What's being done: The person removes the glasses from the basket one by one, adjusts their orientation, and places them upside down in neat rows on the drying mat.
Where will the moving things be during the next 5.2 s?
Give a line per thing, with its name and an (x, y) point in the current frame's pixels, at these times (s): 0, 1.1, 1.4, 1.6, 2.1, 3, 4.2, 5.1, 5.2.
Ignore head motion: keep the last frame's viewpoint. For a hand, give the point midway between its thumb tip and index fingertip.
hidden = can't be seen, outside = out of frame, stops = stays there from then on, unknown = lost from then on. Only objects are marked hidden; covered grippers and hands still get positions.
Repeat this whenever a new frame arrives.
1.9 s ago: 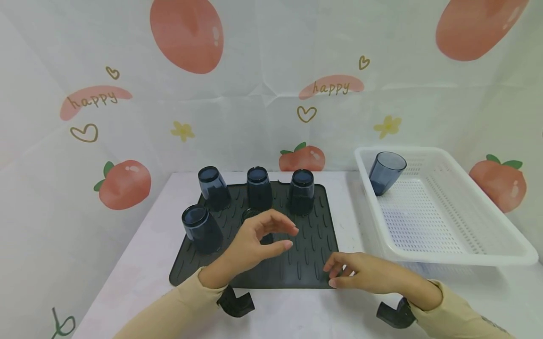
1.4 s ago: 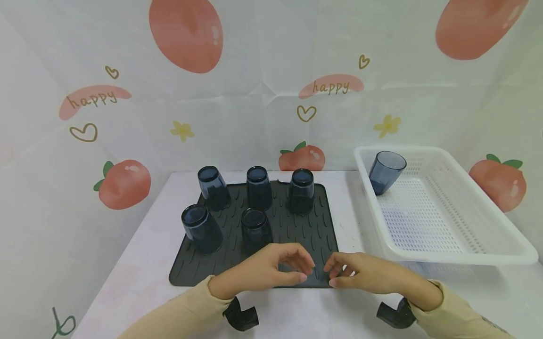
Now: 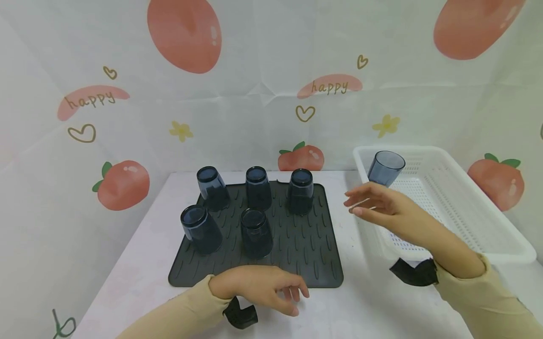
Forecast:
blue translucent drinking glass: (385, 171) (385, 171) (385, 171) (385, 171) (385, 171) (384, 172) (386, 176) (400, 179) (402, 177)
right hand: (350, 205) (392, 128) (395, 135) (396, 141) (390, 152) (386, 157) (387, 162) (403, 165) (405, 163)

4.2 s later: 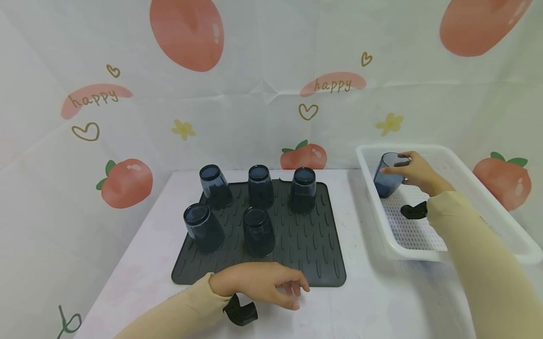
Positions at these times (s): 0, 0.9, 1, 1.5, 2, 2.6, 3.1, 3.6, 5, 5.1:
blue translucent drinking glass: (390, 175) (405, 178) (406, 177) (409, 168) (412, 158) (400, 154) (378, 163) (358, 178) (341, 200) (339, 201)
left hand: (300, 303) (302, 304) (302, 304) (301, 303) (301, 303) (301, 303) (299, 304) (300, 300) (307, 209) (308, 208)
right hand: (391, 161) (407, 164) (409, 162) (418, 150) (422, 143) (416, 144) (394, 154) (374, 170) (355, 193) (354, 195)

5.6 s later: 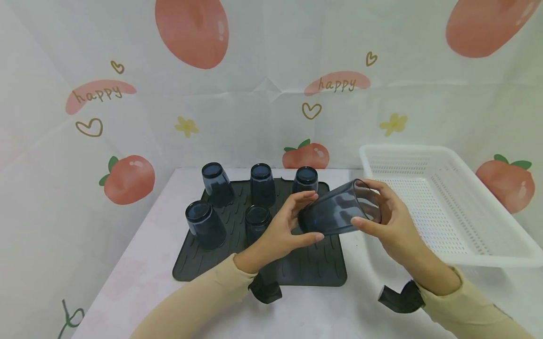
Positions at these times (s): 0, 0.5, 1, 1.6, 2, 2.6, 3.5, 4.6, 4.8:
blue translucent drinking glass: (339, 209) (335, 213) (336, 213) (333, 215) (324, 216) (320, 215) stops
left hand: (316, 213) (320, 219) (318, 221) (315, 221) (311, 221) (304, 219) stops
right hand: (352, 202) (348, 206) (349, 206) (346, 208) (345, 206) (362, 197) (334, 265) (332, 282) (333, 283)

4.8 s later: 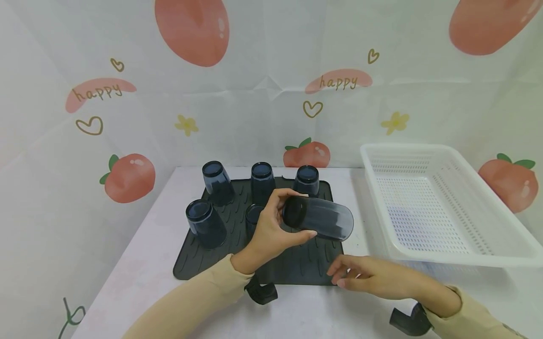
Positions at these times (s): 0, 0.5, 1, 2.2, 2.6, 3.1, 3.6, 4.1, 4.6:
blue translucent drinking glass: (318, 218) (314, 222) (312, 226) (311, 230) stops
left hand: (304, 215) (308, 214) (310, 216) (313, 220) stops

